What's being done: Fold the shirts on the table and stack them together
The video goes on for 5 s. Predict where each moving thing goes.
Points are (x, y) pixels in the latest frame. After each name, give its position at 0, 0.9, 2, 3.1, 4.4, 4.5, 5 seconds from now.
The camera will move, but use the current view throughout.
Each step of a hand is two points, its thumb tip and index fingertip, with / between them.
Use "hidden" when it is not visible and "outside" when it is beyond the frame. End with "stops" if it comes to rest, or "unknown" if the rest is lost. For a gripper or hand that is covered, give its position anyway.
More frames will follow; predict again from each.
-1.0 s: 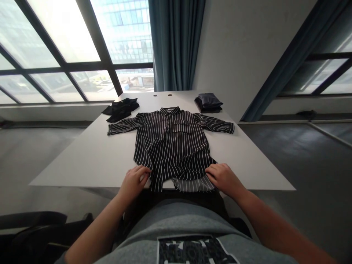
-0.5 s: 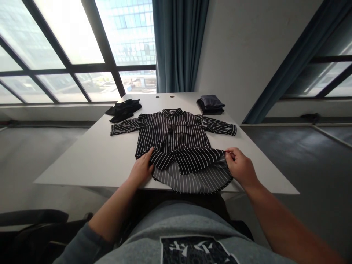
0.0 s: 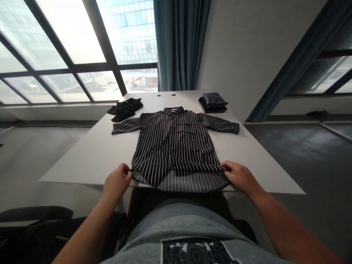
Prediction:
black shirt with white stripes: (175, 144) (172, 150) (173, 146) (175, 148) (172, 150) stops
left hand: (128, 171)/(127, 172) (150, 186)/(157, 183) (181, 183)/(181, 183) (131, 186)/(134, 182) (132, 161)/(133, 155) (131, 161)/(133, 155) (135, 150)/(135, 147)
right hand: (226, 170)/(220, 168) (211, 173)/(198, 168) (222, 186)/(220, 181) (239, 181)/(233, 178) (226, 127)/(225, 124) (225, 127)/(225, 123) (222, 121)/(225, 121)

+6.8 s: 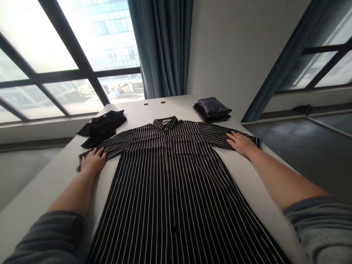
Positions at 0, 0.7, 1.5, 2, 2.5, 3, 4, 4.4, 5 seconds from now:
left hand: (107, 152)/(103, 147) (98, 156)/(92, 152) (96, 168)/(89, 162) (132, 203)/(136, 185) (129, 219)/(133, 199) (125, 231)/(130, 208) (181, 128)/(179, 122) (181, 126)/(177, 121) (182, 124)/(180, 120)
right hand: (228, 140)/(227, 134) (238, 136)/(238, 133) (240, 145)/(242, 137) (220, 213)/(207, 186) (227, 253)/(208, 218) (234, 246)/(214, 214) (187, 130)/(187, 124) (188, 129)/(189, 124) (188, 129)/(190, 124)

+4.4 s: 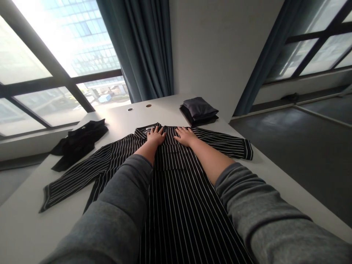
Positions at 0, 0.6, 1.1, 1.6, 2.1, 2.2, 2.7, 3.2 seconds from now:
left hand: (166, 132)/(163, 127) (167, 130)/(165, 126) (145, 132)/(140, 127) (141, 138)/(136, 134) (139, 137)/(133, 134) (137, 137)/(131, 134) (141, 138)/(138, 133) (141, 137)/(135, 133)
right hand: (174, 136)/(176, 129) (174, 136)/(176, 129) (174, 136)/(176, 129) (175, 136)/(176, 129) (174, 136)/(176, 129) (175, 135)/(176, 129) (163, 134)/(163, 129) (160, 135)/(162, 128)

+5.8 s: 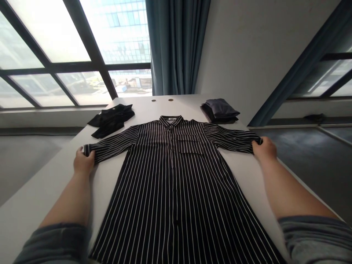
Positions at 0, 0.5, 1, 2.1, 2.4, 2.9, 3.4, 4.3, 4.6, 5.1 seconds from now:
left hand: (94, 150)/(82, 147) (98, 135)/(93, 136) (140, 120)/(135, 119) (174, 148)/(174, 143) (165, 146)/(166, 141) (132, 158)/(133, 151) (134, 160)/(135, 152) stops
right hand: (253, 141)/(256, 139) (255, 140)/(253, 134) (252, 137)/(252, 131) (252, 138)/(251, 133) (253, 139)/(252, 133) (257, 140)/(257, 134) (253, 126)/(252, 119) (173, 143)/(169, 133) (165, 156)/(162, 147) (164, 147)/(164, 140)

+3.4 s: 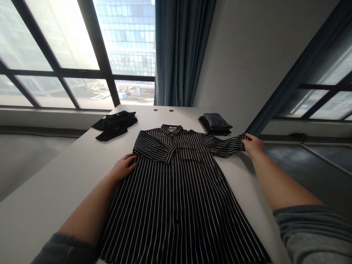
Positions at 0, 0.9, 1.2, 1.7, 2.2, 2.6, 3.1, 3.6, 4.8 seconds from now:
left hand: (136, 163)/(137, 156) (136, 164)/(138, 156) (137, 164)/(139, 156) (137, 164)/(139, 157) (136, 164)/(137, 158) (133, 169)/(134, 161) (119, 199)/(125, 186) (106, 229)/(117, 211) (100, 244)/(99, 242)
right hand: (243, 139)/(243, 133) (174, 149)/(171, 140) (166, 161)/(164, 152) (166, 153)/(165, 146) (166, 156)/(166, 148) (173, 162)/(172, 150) (229, 208)/(220, 192) (241, 234)/(227, 215) (142, 146)/(143, 145)

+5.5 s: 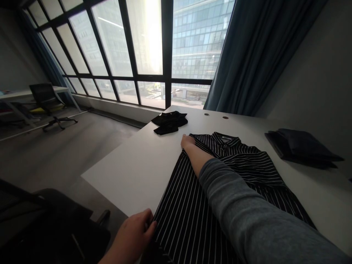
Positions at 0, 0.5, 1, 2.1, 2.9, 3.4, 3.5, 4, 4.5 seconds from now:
black shirt with white stripes: (221, 192) (225, 193) (234, 200) (242, 209) (244, 212) (242, 207) (241, 206) (234, 191) (231, 180)
left hand: (153, 223)/(149, 228) (160, 221)/(154, 227) (204, 257)/(206, 254) outside outside (174, 251)/(174, 255) (179, 238)/(178, 242) (207, 219)/(211, 198) (212, 202)/(212, 188)
right hand: (181, 141)/(185, 138) (188, 139)/(189, 138) (215, 140)/(212, 140) (220, 151)/(219, 149) (213, 165)/(211, 156) (212, 158)/(209, 151) (212, 155)/(210, 150) (214, 147)/(212, 142) (213, 142)/(211, 138)

